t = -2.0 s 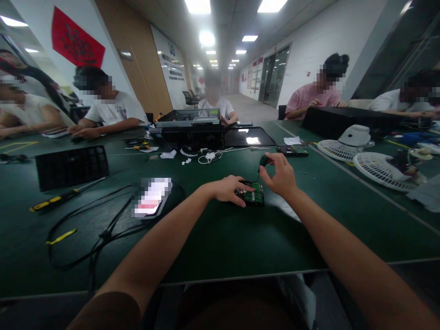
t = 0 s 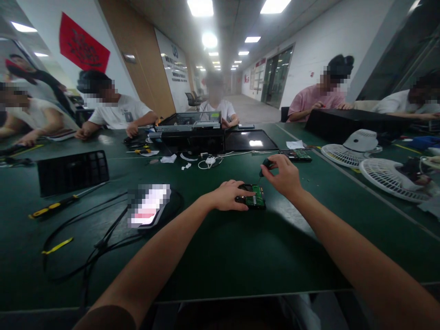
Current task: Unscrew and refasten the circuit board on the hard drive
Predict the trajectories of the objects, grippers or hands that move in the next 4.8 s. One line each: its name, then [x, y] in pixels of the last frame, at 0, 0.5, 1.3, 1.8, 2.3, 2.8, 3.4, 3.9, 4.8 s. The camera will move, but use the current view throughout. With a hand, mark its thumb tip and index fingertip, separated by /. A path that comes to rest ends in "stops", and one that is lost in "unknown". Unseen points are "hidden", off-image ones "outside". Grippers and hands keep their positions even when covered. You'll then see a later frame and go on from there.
left hand: [247, 210]/[255, 194] [252, 207]/[257, 190] [253, 200]/[258, 195] [256, 200]/[258, 195] [259, 202]/[258, 200] [254, 196]/[253, 195] [251, 194]/[230, 176] [253, 197]/[231, 176] [251, 198]/[233, 179]
right hand: [264, 167]/[268, 161] [263, 163]/[268, 156] [266, 174]/[273, 155] [266, 175]/[276, 158] [266, 171]/[274, 156] [268, 171]/[272, 157] [270, 174]/[274, 160] [270, 174]/[276, 160] [272, 174]/[277, 157]

